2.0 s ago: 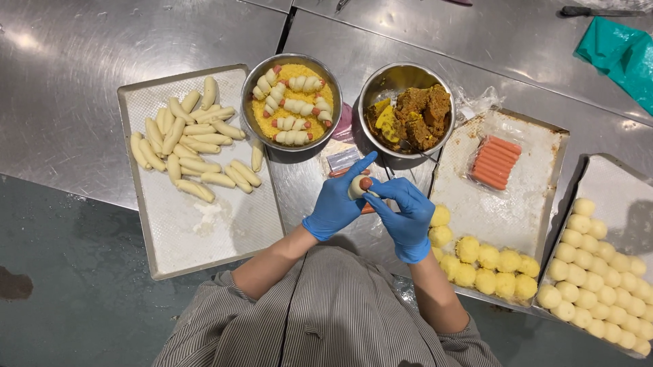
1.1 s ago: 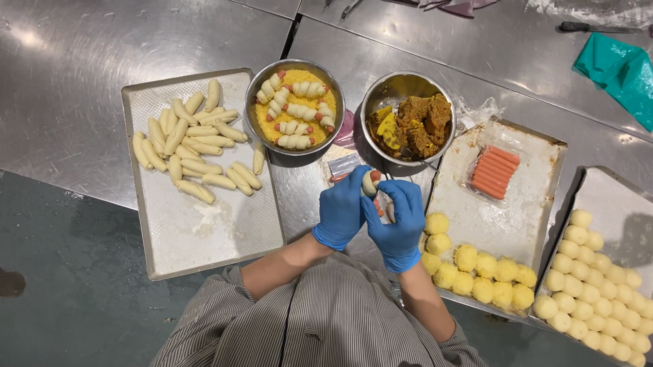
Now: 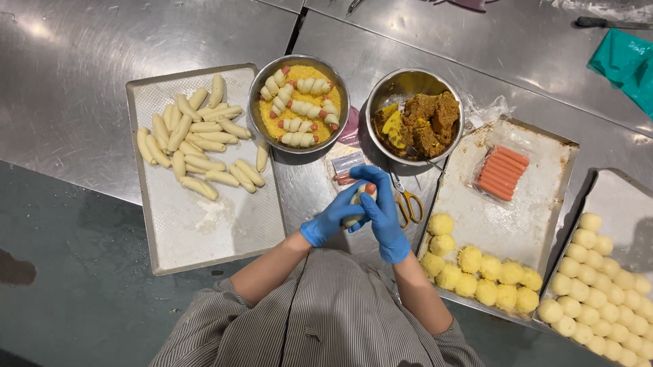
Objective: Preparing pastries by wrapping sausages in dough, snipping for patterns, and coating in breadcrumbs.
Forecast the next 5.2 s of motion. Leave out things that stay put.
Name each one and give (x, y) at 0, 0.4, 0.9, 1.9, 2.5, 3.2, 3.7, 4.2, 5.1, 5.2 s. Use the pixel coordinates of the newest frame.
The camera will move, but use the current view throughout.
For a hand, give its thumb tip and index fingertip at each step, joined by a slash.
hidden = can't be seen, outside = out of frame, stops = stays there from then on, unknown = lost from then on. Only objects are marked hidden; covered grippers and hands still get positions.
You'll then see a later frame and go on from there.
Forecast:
dough-wrapped sausage: (359, 204) (354, 207) (263, 111) stops
pale dough log: (217, 90) (217, 90) (217, 90) (210, 91) (272, 135) (327, 254) (202, 319) (45, 239) (237, 269) (250, 268)
left hand: (363, 212)/(374, 189) (357, 192)/(370, 188) (276, 113)/(254, 108) (230, 107)/(218, 106) (283, 155)/(285, 141) (306, 206)/(307, 195) (266, 213)/(263, 202) (193, 198)/(187, 187) (221, 171)/(232, 206) (222, 171)/(232, 208)
right hand: (363, 194)/(361, 171) (364, 195)/(349, 183) (369, 198)/(374, 171) (359, 204)/(353, 199) (347, 187)/(351, 164) (348, 214)/(347, 195) (295, 211)/(293, 203) (240, 157)/(244, 133) (292, 239)/(293, 225) (304, 237)/(302, 222)

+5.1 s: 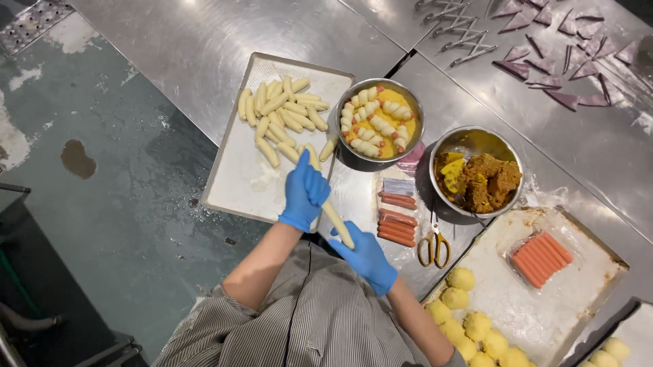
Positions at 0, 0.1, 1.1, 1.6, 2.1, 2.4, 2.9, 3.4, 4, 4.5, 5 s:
pale dough log: (335, 219) (341, 222) (360, 245) (394, 232) (394, 227) (400, 222) (373, 216) (409, 238) (414, 233) (442, 243) (473, 266)
left hand: (308, 156)/(304, 188) (309, 157)/(304, 189) (356, 195)/(349, 221) (324, 117)/(325, 116) (334, 124)/(332, 126) (211, 93)/(215, 103) (355, 196)/(368, 186) (421, 208)/(424, 205) (420, 170)/(401, 197) (465, 230)/(470, 232) (402, 247)/(403, 243)
right hand: (333, 241)/(338, 230) (345, 244)/(347, 231) (349, 253)/(355, 235) (388, 240)/(383, 239) (386, 234)/(382, 233) (392, 230)/(388, 223) (368, 217)/(368, 210) (397, 240)/(399, 237) (398, 241)/(403, 233) (428, 246)/(435, 232) (469, 264)/(466, 257)

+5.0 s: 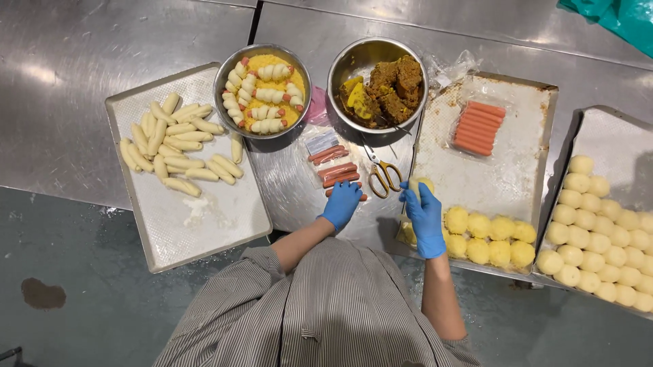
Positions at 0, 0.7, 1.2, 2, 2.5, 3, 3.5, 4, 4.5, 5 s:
pale dough log: (414, 190) (373, 182) (366, 175) (368, 170) (347, 173) (356, 173) (362, 247) (343, 168) (349, 193) (355, 165)
pink sausage: (349, 195) (373, 167) (366, 167) (364, 165) (339, 160) (348, 171) (364, 251) (342, 164) (346, 195) (357, 163)
left hand: (357, 200)/(357, 196) (362, 183)/(368, 157) (358, 175)/(360, 158) (358, 174)/(362, 178) (326, 155)/(354, 152) (349, 175)/(343, 193) (354, 237)/(358, 242) (332, 169)/(335, 189) (349, 214)/(339, 217) (336, 190)/(343, 176)
right hand: (408, 190)/(406, 184) (374, 180)/(376, 178) (373, 183)/(376, 182) (378, 175)/(363, 175) (367, 203)/(366, 221) (368, 171)/(364, 180) (360, 214)/(340, 212) (346, 210)/(335, 194) (353, 202)/(342, 182) (351, 189)/(350, 204)

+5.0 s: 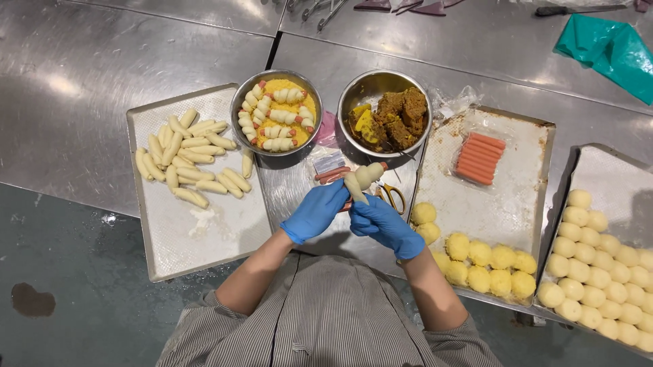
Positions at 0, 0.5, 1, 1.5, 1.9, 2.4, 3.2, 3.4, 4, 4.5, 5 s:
pale dough log: (362, 178) (372, 238) (352, 211) (357, 209) (346, 190) (352, 199) (351, 200) (348, 195) (351, 204) (346, 225) (312, 165)
pink sausage: (364, 177) (372, 238) (358, 215) (361, 207) (351, 187) (355, 195) (354, 195) (350, 191) (354, 198) hidden hidden
left hand: (343, 202)/(350, 189) (352, 236)/(353, 238) (362, 232)/(368, 205) (363, 230)/(375, 201) (362, 201)/(363, 188) (371, 211)/(366, 187) (369, 207)/(363, 193) (363, 202)/(355, 188) (368, 213)/(362, 201) (357, 201)/(367, 214) (311, 111)/(299, 99)
right hand: (358, 201)/(356, 216) (355, 218)/(353, 230) (355, 202)/(348, 194) (369, 198)/(369, 185) (366, 199)/(367, 191) (372, 197)/(377, 188) (361, 202)/(367, 198) (354, 207)/(360, 196) (359, 208)/(366, 199) (358, 207)/(343, 189) (361, 204)/(358, 181)

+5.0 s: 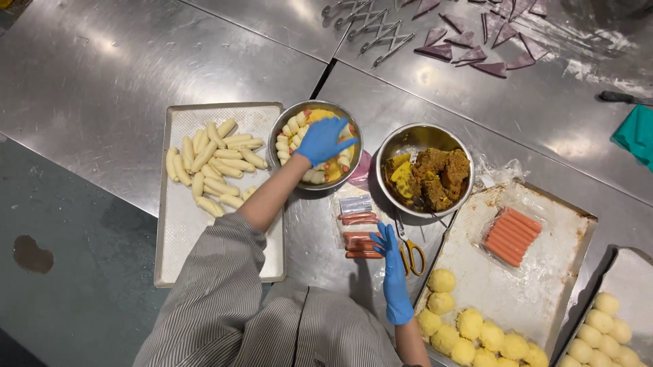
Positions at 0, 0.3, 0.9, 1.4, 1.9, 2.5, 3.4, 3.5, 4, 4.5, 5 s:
pale dough log: (350, 209) (335, 171) (312, 109) stops
pair of pale dough logs: (249, 194) (249, 194) (249, 194) (256, 195) (266, 196) (236, 134) stops
pale dough log: (279, 179) (279, 179) (279, 179) (281, 184) (284, 184) (239, 153) stops
pale dough log: (203, 156) (203, 156) (203, 156) (203, 156) (203, 156) (203, 156) (183, 149) (176, 141) (229, 139) (213, 125) (205, 127)
left hand: (355, 142)/(345, 125) (345, 138)/(337, 115) (217, 198)/(202, 205) (253, 194)/(246, 201) (278, 198)/(272, 201) (208, 134)/(201, 128) (203, 160)/(199, 151) (211, 151)/(209, 143) (241, 150)/(234, 151) (234, 129)/(235, 123) (242, 159)/(230, 151)
right hand: (389, 252)/(388, 225) (392, 249)/(389, 227) (307, 219)/(309, 203) (275, 200)/(297, 185) (285, 202)/(292, 199) (287, 175)/(296, 164) (306, 212)/(303, 208) (306, 213)/(303, 208) (317, 216)/(315, 210) (304, 202)/(301, 196) (307, 208)/(305, 202)

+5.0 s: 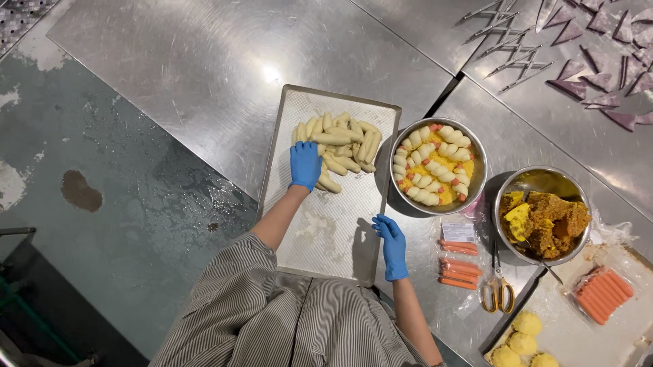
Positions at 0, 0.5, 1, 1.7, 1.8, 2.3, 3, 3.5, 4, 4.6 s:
pale dough log: (329, 140) (324, 137) (320, 133) (431, 248) (440, 256) (448, 281) (441, 283) (431, 277) (443, 276) (501, 301)
left hand: (321, 157)/(312, 147) (335, 149)/(338, 139) (324, 136)/(319, 127) (392, 222)/(401, 216) (395, 227)/(405, 221) (488, 286)/(501, 234) (443, 229)/(432, 251) (432, 201)/(415, 233) (434, 187)/(413, 224) (454, 238)/(455, 238)
right hand: (382, 222)/(378, 215) (382, 223)/(378, 215) (392, 229)/(389, 221) (449, 265)/(451, 246) (461, 275)/(461, 257) (439, 286)/(435, 273) (425, 291)/(424, 283) (421, 297)/(417, 286) (437, 300)/(440, 289) (485, 304)/(486, 298)

